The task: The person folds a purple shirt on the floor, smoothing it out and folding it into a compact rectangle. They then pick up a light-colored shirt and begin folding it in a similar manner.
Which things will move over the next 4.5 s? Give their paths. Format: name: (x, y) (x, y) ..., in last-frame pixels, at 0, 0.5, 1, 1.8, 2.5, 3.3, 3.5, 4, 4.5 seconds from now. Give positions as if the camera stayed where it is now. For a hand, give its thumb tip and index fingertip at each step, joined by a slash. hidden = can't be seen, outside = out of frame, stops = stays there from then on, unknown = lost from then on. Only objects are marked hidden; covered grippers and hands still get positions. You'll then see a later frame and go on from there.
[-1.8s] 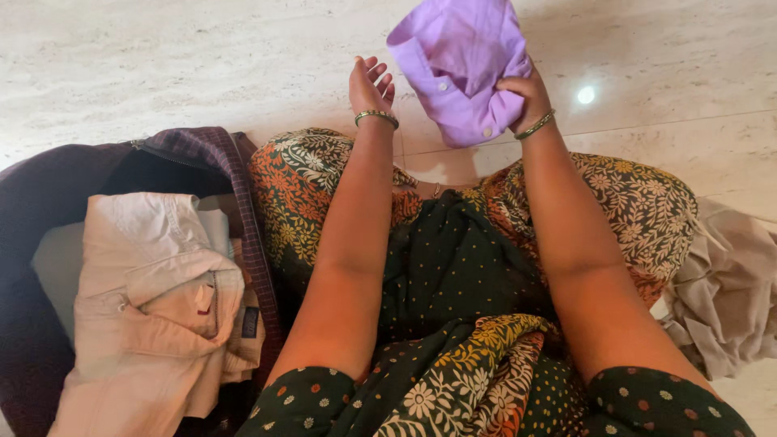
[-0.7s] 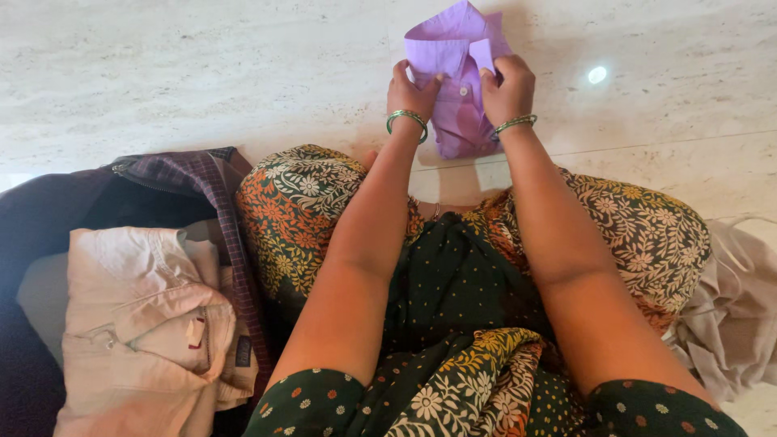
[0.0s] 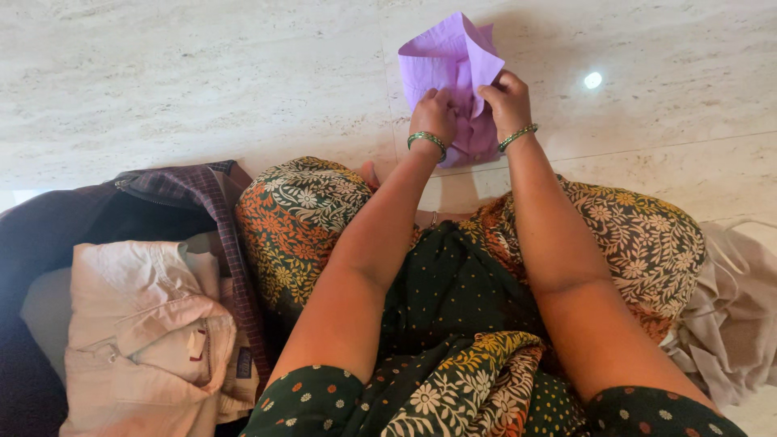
purple button-up shirt: (461, 87) (469, 83) (473, 82) (478, 82) (474, 80) (470, 80) (466, 77) (457, 82) (457, 83)
left hand: (451, 110)/(451, 103) (465, 97)/(461, 94) (465, 93)/(462, 91) (466, 95)/(461, 92) (464, 96)/(460, 93) (466, 99)/(462, 96) (467, 99)/(462, 94) (461, 106)/(457, 104) (455, 106)/(452, 105)
right hand: (480, 90)/(481, 82) (490, 80)/(490, 75) (502, 72)/(493, 64) (515, 79)/(517, 66) (495, 81)/(502, 64) (487, 93)/(494, 85) (481, 93)/(490, 84) (465, 104)/(473, 101) (464, 103)/(469, 102)

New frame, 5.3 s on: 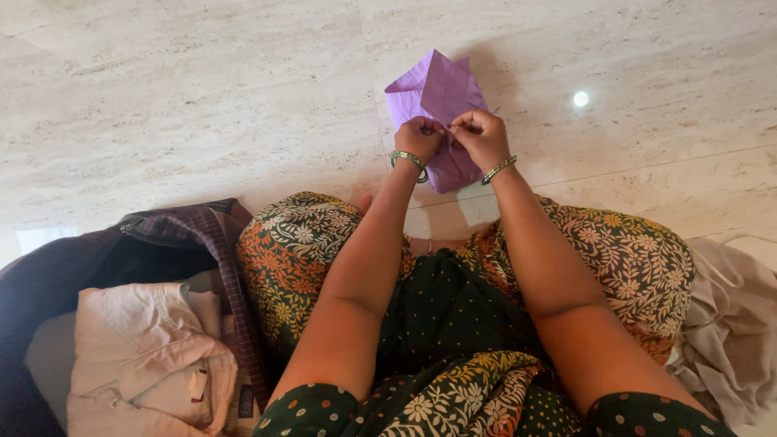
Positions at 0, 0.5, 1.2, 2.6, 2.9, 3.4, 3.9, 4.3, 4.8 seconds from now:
left hand: (442, 131)/(438, 130) (445, 131)/(441, 130) (441, 121)/(436, 119) (441, 121)/(436, 118) (444, 116)/(433, 121) (445, 119)/(428, 121) (439, 123)/(436, 123) (444, 123)/(429, 109) (438, 128)/(438, 127)
right hand: (452, 129)/(453, 125) (452, 130)/(457, 121) (448, 119)/(454, 114) (457, 125)/(455, 109) (449, 123)/(452, 112) (454, 125)/(449, 107) (452, 122)/(450, 115) (454, 117)/(462, 107) (446, 125)/(453, 114)

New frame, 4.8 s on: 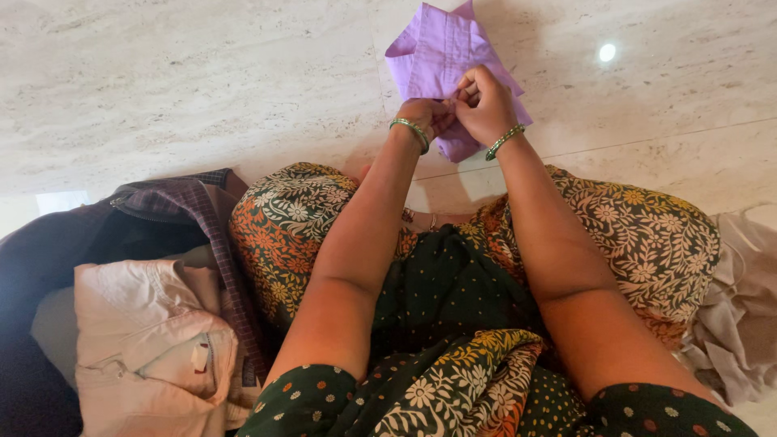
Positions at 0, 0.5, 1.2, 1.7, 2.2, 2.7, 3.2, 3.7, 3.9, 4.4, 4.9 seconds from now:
left hand: (447, 104)/(448, 103) (450, 100)/(448, 102) (461, 95)/(440, 67) (454, 84)/(439, 63) (404, 60)/(393, 53) (427, 76)/(407, 70) (441, 59)/(426, 29) (440, 50)/(421, 19) (438, 41)/(426, 11) (423, 44)/(408, 35) (416, 53)/(403, 42)
right hand: (455, 101)/(463, 89) (455, 99)/(460, 88) (477, 90)/(482, 85) (485, 77)/(489, 73) (431, 95)/(436, 56) (453, 65)/(469, 37) (498, 39)/(503, 39) (488, 42)/(511, 24) (503, 35)/(515, 37) (509, 32)/(529, 8) (521, 28)/(533, 10)

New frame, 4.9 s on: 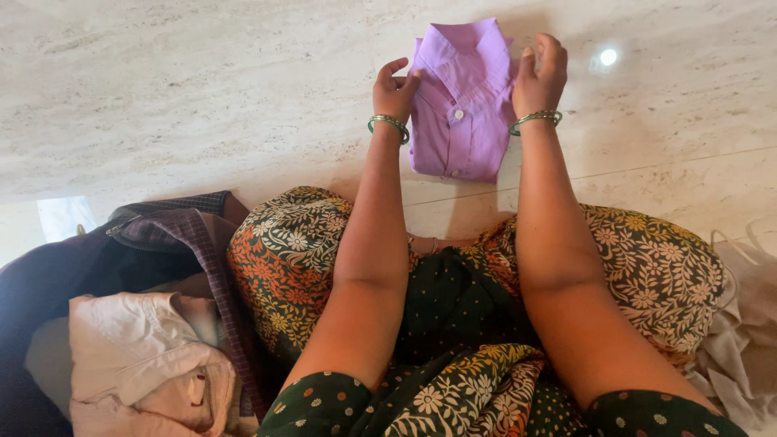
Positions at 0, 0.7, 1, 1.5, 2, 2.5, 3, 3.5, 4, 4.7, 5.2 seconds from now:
purple button-up shirt: (461, 101) (461, 101) (460, 101) (458, 111) (456, 101) (461, 131) (366, 275) outside (154, 419) (166, 399) (173, 398)
left hand: (420, 74)/(406, 62) (424, 74)/(396, 69) (428, 81)/(395, 87) (440, 93)/(430, 94) (452, 110)/(434, 81) (449, 147)/(436, 120) (384, 287)/(333, 258) outside outside (184, 378)/(138, 363) (417, 267)/(410, 233)
right hand: (525, 50)/(537, 33) (442, 84)/(458, 53) (496, 61)/(522, 36) (470, 94)/(500, 77) (472, 102)/(481, 74) (480, 159)/(487, 123) (407, 270)/(394, 244) (161, 402)/(142, 379) (199, 372)/(203, 338) (324, 251)/(320, 244) outside

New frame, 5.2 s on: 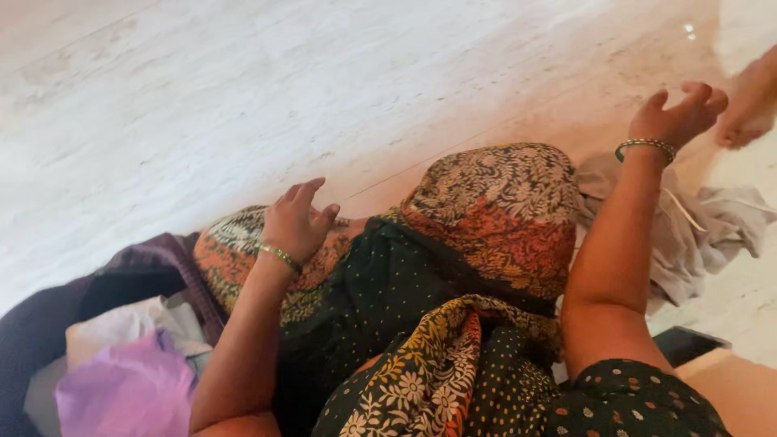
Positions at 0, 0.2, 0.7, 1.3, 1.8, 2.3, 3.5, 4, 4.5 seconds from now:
light gray polo shirt: (680, 231) (680, 231) (621, 176) (394, 70) (346, 103) (344, 104) (362, 131) (362, 141) (335, 72)
left hand: (332, 209)/(319, 181) (350, 176)/(340, 160) (343, 187)/(335, 176) (329, 177)/(316, 169) (342, 195)/(305, 164) (347, 188)/(319, 159) (308, 140)/(325, 145) (302, 127)/(317, 130) (263, 107)/(290, 111)
right hand: (658, 104)/(686, 91) (678, 140)/(725, 143) (667, 117)/(681, 117) (430, 121)/(445, 112) (394, 126)/(410, 116) (392, 155)/(403, 128) (408, 162)/(383, 154) (417, 111)/(416, 106) (469, 46)/(465, 43)

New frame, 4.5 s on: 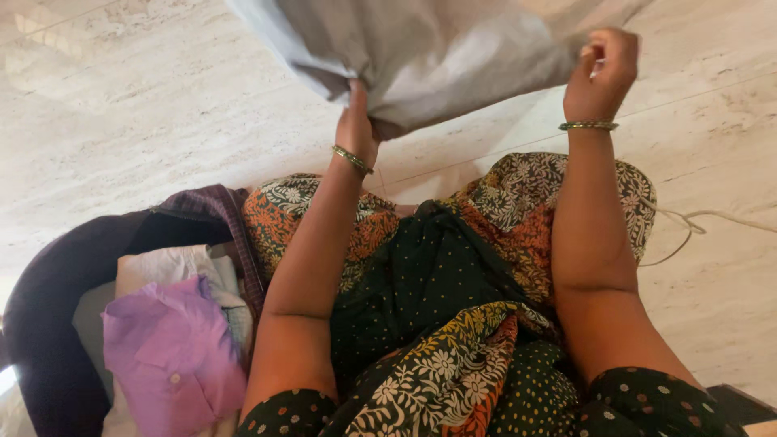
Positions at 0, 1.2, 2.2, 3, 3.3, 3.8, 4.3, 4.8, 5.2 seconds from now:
light gray polo shirt: (431, 55) (421, 123) (418, 111) (442, 43) (449, 93) (451, 96) (446, 95) (429, 117) (439, 141)
left hand: (350, 81)/(372, 89) (313, 141)/(342, 127) (302, 135)/(311, 124) (319, 93)/(319, 99) (343, 150)/(335, 152) (366, 146)/(347, 116) (390, 175)/(379, 145) (407, 172)/(413, 135) (447, 213)/(454, 203)
right hand: (588, 49)/(585, 44) (512, 93)/(513, 82) (534, 93)/(534, 86) (662, 46)/(682, 30) (543, 142)/(554, 136) (501, 147)/(496, 112) (491, 131)/(504, 108) (455, 187)/(460, 184) (436, 121)/(452, 126)

